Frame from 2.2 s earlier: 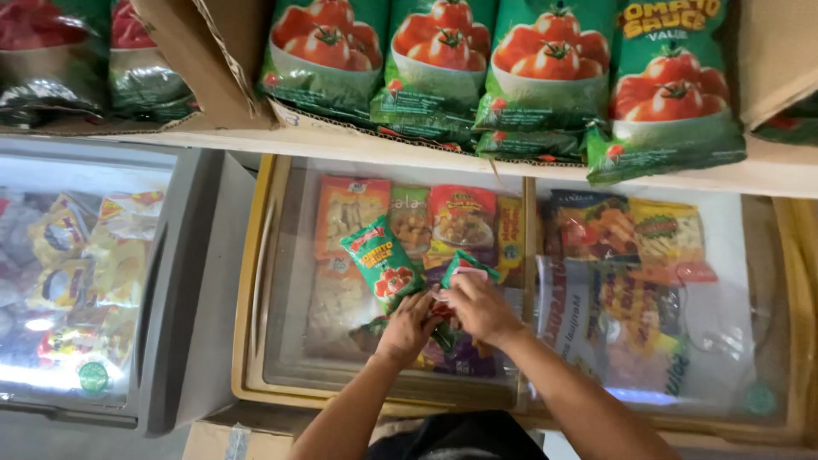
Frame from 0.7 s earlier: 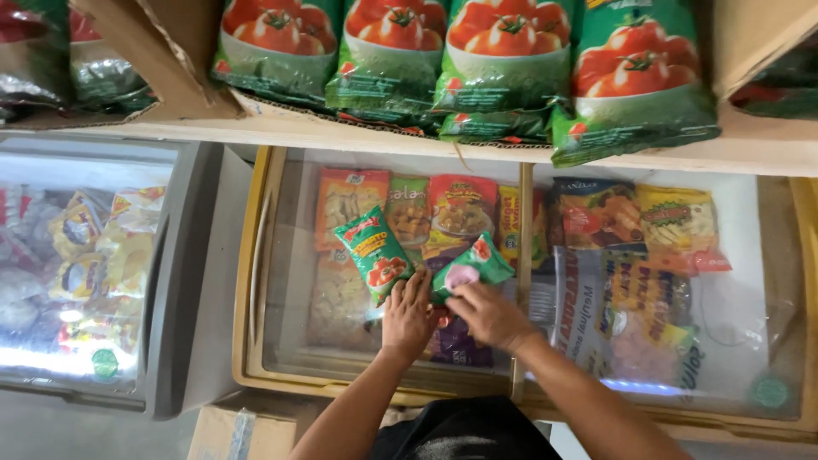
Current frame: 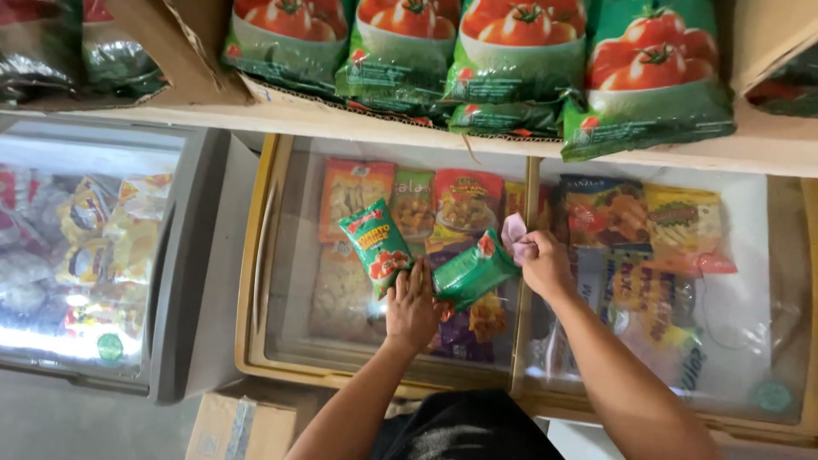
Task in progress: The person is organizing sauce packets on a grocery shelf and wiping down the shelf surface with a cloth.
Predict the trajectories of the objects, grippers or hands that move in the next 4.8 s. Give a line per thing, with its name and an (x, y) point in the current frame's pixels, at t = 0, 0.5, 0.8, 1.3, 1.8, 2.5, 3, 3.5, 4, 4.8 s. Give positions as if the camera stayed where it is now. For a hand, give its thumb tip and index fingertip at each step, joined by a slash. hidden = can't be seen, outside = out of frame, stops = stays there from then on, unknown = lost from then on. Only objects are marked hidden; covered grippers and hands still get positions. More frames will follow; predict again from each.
green tomato sauce packet: (473, 271) (465, 272) (470, 267) (463, 276) (461, 272) (446, 259) (430, 275) (440, 279) (441, 275) (447, 277)
small pink cloth: (516, 238) (494, 249) (497, 252) hidden hidden (421, 292) (460, 262) (486, 269) hidden hidden
left hand: (447, 305)/(425, 262) (457, 297)/(450, 277) (453, 300)/(453, 286) (430, 289)/(433, 281) (426, 283)/(424, 278) (408, 284)/(400, 281) (403, 282)/(399, 283) (405, 282)/(399, 284) (417, 289)/(419, 279) (425, 284)/(423, 279)
right hand: (530, 245)/(523, 241) (496, 284)/(480, 265) (488, 290)/(475, 266) (498, 276)/(495, 269) (498, 280)/(498, 268) (423, 304)/(420, 284) (471, 267)/(467, 263) (495, 266)/(495, 263) (475, 289)/(473, 276) (477, 284)/(479, 279)

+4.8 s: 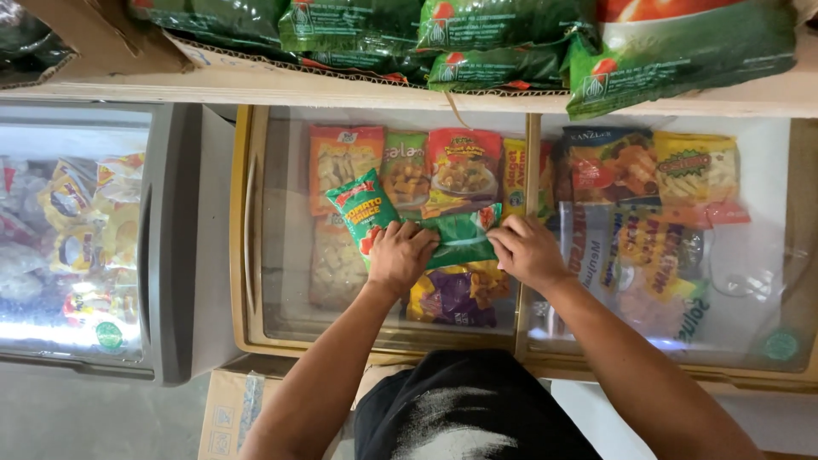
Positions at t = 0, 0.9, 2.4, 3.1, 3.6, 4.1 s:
green tomato sauce packet: (458, 238) (464, 241) (482, 205) outside outside outside
small pink cloth: hidden hidden (525, 238) outside outside outside
left hand: (436, 246)/(433, 241) (425, 246)/(429, 240) (490, 182)/(477, 157) outside outside outside
right hand: (489, 242)/(490, 237) (508, 243)/(508, 232) (485, 262)/(504, 241) outside outside outside

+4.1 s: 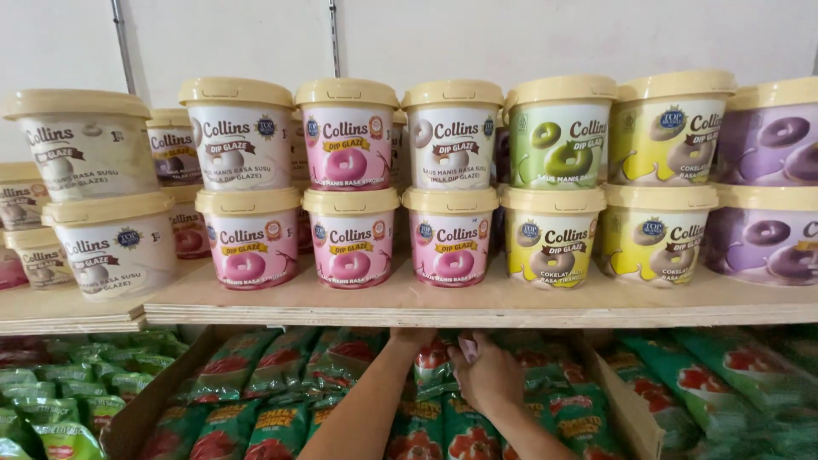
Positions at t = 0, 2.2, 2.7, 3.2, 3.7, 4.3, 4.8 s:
green tomato sauce packet: (435, 360) (400, 332) (400, 332) hidden hidden hidden hidden
small pink cloth: (468, 348) hidden outside outside outside outside outside

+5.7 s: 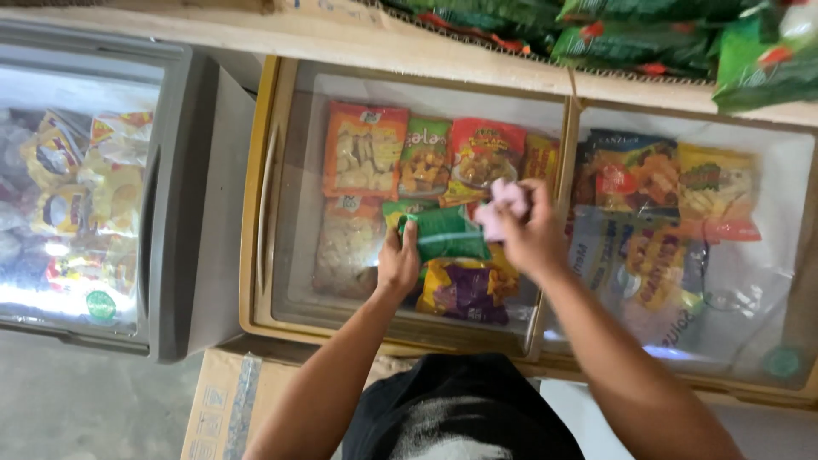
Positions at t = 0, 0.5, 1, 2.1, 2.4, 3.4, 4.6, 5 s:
small pink cloth: (502, 208) (486, 226) hidden hidden hidden hidden hidden (487, 267)
left hand: (409, 220)/(407, 227) (399, 228)/(399, 246) (402, 220)/(402, 230) (419, 242)/(412, 224) (413, 241)/(422, 231) (390, 238)/(389, 229) (455, 255)/(472, 215) (451, 263)/(475, 236)
right hand: (496, 202)/(500, 198) (487, 233)/(488, 225) (461, 250)/(467, 224) (472, 240)/(475, 233) (474, 238)/(476, 232) (481, 232)/(484, 229) (474, 225)/(490, 224) (477, 235)/(476, 242)

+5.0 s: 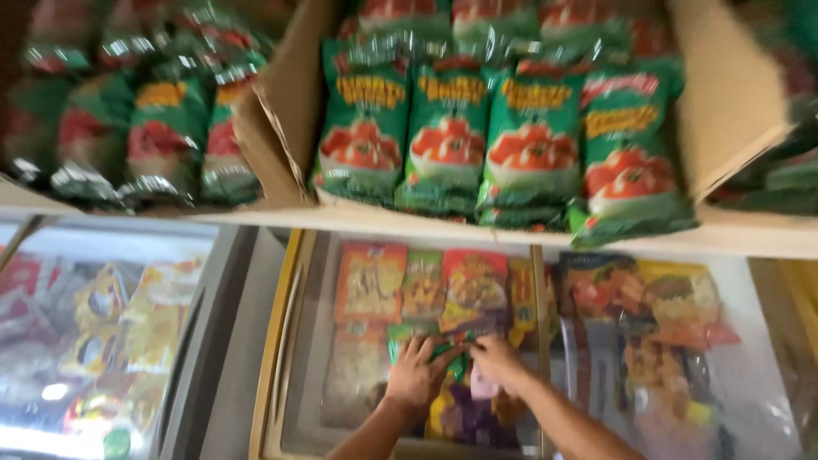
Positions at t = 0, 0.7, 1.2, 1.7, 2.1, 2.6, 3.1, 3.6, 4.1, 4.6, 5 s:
green tomato sauce packet: (435, 349) (516, 313) (642, 179) (691, 47) (764, 47) (778, 25) outside stops
small pink cloth: (483, 381) (557, 343) (592, 255) (627, 170) (690, 124) (692, 141) (748, 108) (513, 81) (419, 49) (416, 56) (412, 35)
left hand: (444, 374)/(460, 346) (512, 294)/(519, 286) (704, 98)/(702, 106) outside outside outside (742, 127)/(756, 105) (491, 126)/(502, 90) (339, 140)/(317, 80) (335, 145)/(313, 72) (330, 124)/(306, 45)
right hand: (469, 349)/(470, 357) (539, 288)/(538, 304) (645, 224)/(666, 205) (703, 117)/(675, 123) (770, 70)/(750, 67) (778, 91)/(794, 66) (776, 85)/(798, 34) (547, 59)/(519, 32) (384, 46)/(390, 8) (391, 44)/(394, 12) (390, 15)/outside

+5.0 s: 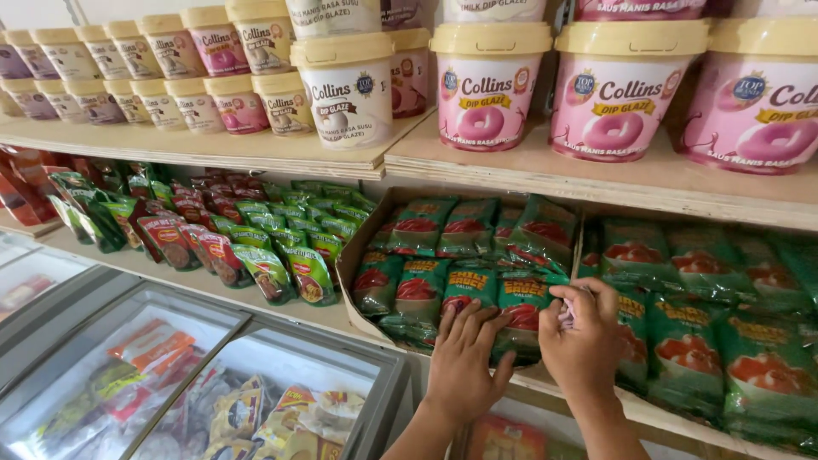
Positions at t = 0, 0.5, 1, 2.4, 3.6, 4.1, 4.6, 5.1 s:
left hand: (511, 351)/(506, 308) (494, 323)/(481, 298) (489, 321)/(475, 291) (486, 318)/(475, 291) (261, 327)/(261, 311) (267, 333)/(277, 317) (264, 333)/(273, 318) (276, 331)/(284, 317)
right hand: (556, 298)/(558, 287) (539, 300)/(548, 301) (529, 293)/(546, 307) (529, 285)/(544, 297) (265, 326)/(266, 306) (275, 319)/(278, 311) stops

